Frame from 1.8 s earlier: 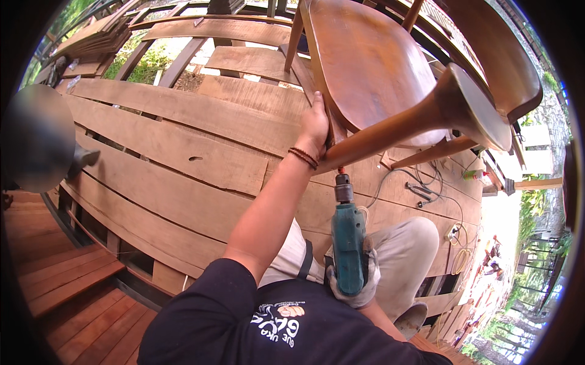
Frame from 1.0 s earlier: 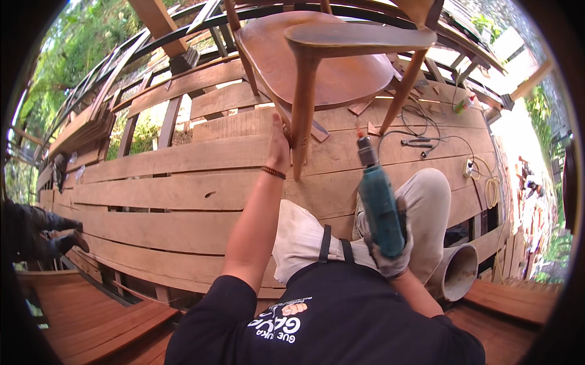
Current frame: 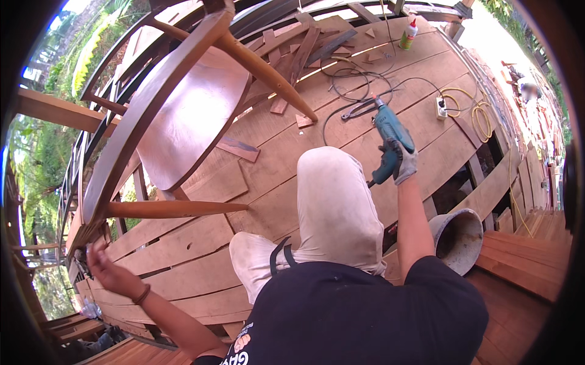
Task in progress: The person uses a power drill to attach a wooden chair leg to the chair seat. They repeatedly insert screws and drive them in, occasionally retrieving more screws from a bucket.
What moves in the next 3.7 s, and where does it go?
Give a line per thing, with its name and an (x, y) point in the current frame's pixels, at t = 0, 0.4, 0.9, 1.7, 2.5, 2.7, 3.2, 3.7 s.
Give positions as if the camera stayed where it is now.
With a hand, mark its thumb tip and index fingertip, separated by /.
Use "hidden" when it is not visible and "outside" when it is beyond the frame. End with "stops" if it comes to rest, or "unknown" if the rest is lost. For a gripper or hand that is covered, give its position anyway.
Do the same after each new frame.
teal power drill: (391, 132) (354, 149) (353, 154) (349, 151) stops
gray and black work glove: (402, 157) (367, 173) (367, 180) (471, 252) (321, 127) (301, 125) (283, 126) (292, 133)
left hand: (97, 254)/(92, 244) (67, 138)/(75, 130) (80, 133)/(83, 128) (103, 132)/(103, 124) (320, 117)/(336, 118) (303, 94)/(318, 97) (310, 99)/(322, 105) (313, 85)/(310, 91)
right hand: (391, 140)/(398, 127) (363, 151)/(353, 150) (365, 156)/(364, 163) (476, 235)/(474, 234) (360, 126)/(386, 96) (331, 113)/(344, 92) (287, 115)/(290, 107) (321, 141)/(328, 114)

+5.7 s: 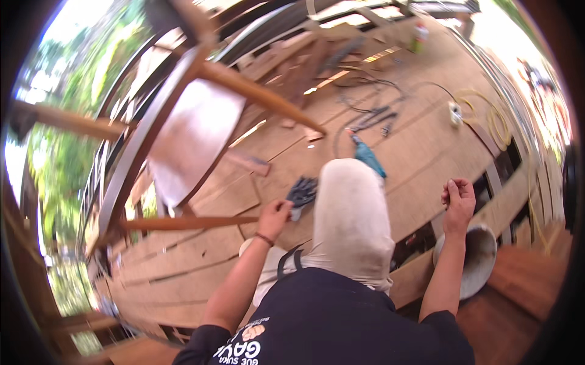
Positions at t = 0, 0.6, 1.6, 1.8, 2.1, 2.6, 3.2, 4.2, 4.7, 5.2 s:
teal power drill: (367, 157) hidden hidden hidden hidden hidden hidden (373, 158) (352, 127) (227, 247)
left hand: (292, 202)/(294, 206) (261, 233)/(267, 234) (271, 242)/(276, 243) (271, 242)/(276, 243) (272, 242)/(277, 242) (271, 241)/(276, 242) (269, 243)/(273, 244) (247, 263)/(247, 265) (251, 242)/(253, 243) (200, 254)/(202, 252)
right hand: (452, 184)/(452, 180) (229, 215)/(225, 213) (216, 211)/(218, 207) (215, 209)/(217, 206) (214, 211)/(216, 207) (215, 213)/(218, 209) (219, 219)/(222, 215) (369, 170)/(383, 158) (355, 139)/(360, 109) (242, 264)/(225, 224)

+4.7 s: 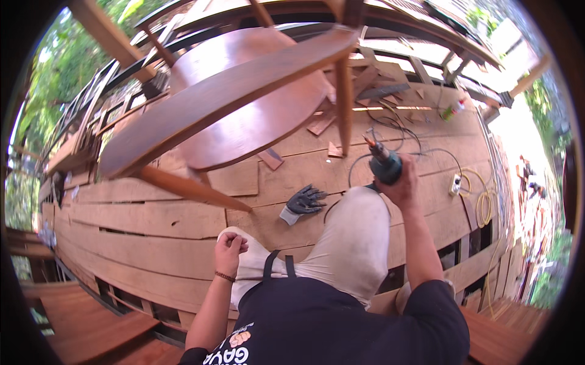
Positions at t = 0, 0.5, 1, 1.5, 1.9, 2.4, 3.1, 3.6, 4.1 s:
teal power drill: (385, 167) (207, 250) (207, 255) (199, 256) (198, 255) (198, 256) (266, 244) (448, 191) (384, 217)
small screw: hidden (185, 229) (213, 211) (215, 214) (217, 214) (216, 214) (186, 219) hidden hidden
left hand: (239, 235)/(239, 237) (187, 234)/(191, 233) (211, 216)/(213, 215) (212, 218)/(214, 216) (213, 219)/(218, 216) (212, 219)/(216, 216) (188, 225)/(189, 222) (209, 232)/(210, 232) (235, 225)/(236, 224)
right hand: (379, 177)/(398, 156) (239, 261)/(236, 214) (226, 266)/(244, 230) (223, 270)/(244, 234) (223, 271)/(243, 238) (223, 271)/(246, 237) (275, 259)/(303, 217) (459, 181)/(456, 180) (377, 212)/(388, 223)

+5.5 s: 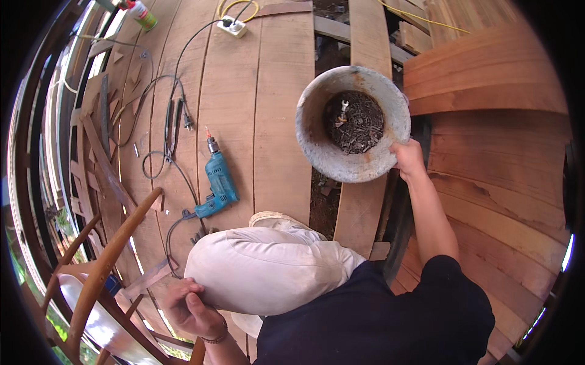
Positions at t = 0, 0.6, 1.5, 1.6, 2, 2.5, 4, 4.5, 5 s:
gray bucket of screws: (353, 123) (265, 129) stops
small screw: hidden hidden hidden hidden hidden hidden (256, 149) (257, 153) (237, 202)
left hand: (186, 293)/(183, 285) (241, 230)/(241, 230) (247, 244)/(247, 244) (246, 245)/(246, 245) (235, 244)/(235, 243) (229, 232)/(230, 232) (213, 204)/(215, 203) (203, 186)/(204, 187) (228, 205)/(231, 196)
right hand: (391, 147)/(388, 138) (324, 128)/(326, 122) (270, 128)/(266, 125) (268, 129)/(266, 124) (271, 123)/(274, 118) (283, 153)/(277, 154) (257, 138)/(257, 144) (258, 147)/(260, 149) (240, 202)/(240, 196)

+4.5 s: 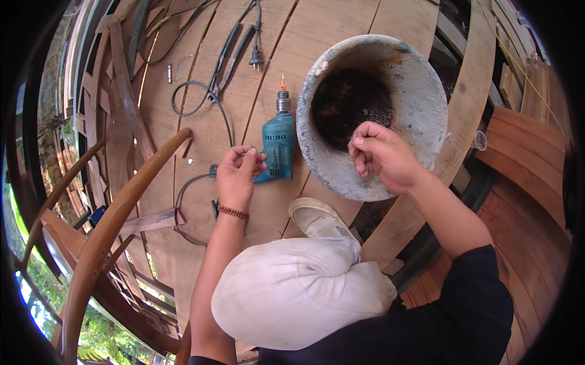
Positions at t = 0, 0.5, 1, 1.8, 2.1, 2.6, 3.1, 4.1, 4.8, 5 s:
teal power drill: (278, 146) (278, 146) (278, 146) (278, 146) (278, 146) (279, 146) (286, 144) (258, 228) (244, 259) (245, 264)
small screw: (353, 144) (307, 198) (284, 207) (288, 207) (286, 207) hidden hidden hidden hidden hidden
left hand: (254, 149)/(253, 149) (292, 196)/(296, 182) (273, 200)/(272, 196) (278, 201)/(281, 194) (278, 202)/(281, 194) (244, 227)/(248, 219) (231, 219)/(234, 212) (225, 196)/(238, 198) (206, 236)/(213, 239) (207, 240)/(213, 245)
right hand: (356, 136)/(358, 140) (317, 204)/(317, 196) (296, 212)/(303, 207) (295, 215)/(301, 210) (293, 216)/(298, 210) (274, 169)/(300, 146) (277, 161)/(302, 141) (290, 244)/(270, 208) (286, 270)/(263, 248) (286, 268)/(272, 251)

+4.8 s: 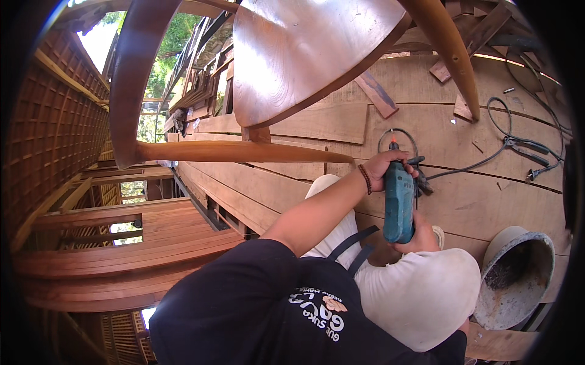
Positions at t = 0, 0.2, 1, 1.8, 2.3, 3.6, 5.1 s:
teal power drill: (399, 201) (395, 203) (395, 209) (410, 213) (415, 206) stops
left hand: (405, 153)/(406, 162) (401, 154)/(400, 163) (403, 165)/(401, 169) (424, 143)/(415, 143) (354, 210)/(355, 207) (273, 143)/(278, 138) (272, 141)/(276, 135)
right hand: (391, 243)/(406, 215) (395, 243)/(406, 225) (400, 240)/(410, 227) (418, 236)/(423, 232) (482, 154)/(483, 152) (309, 203)/(305, 191) (353, 243)/(361, 234)

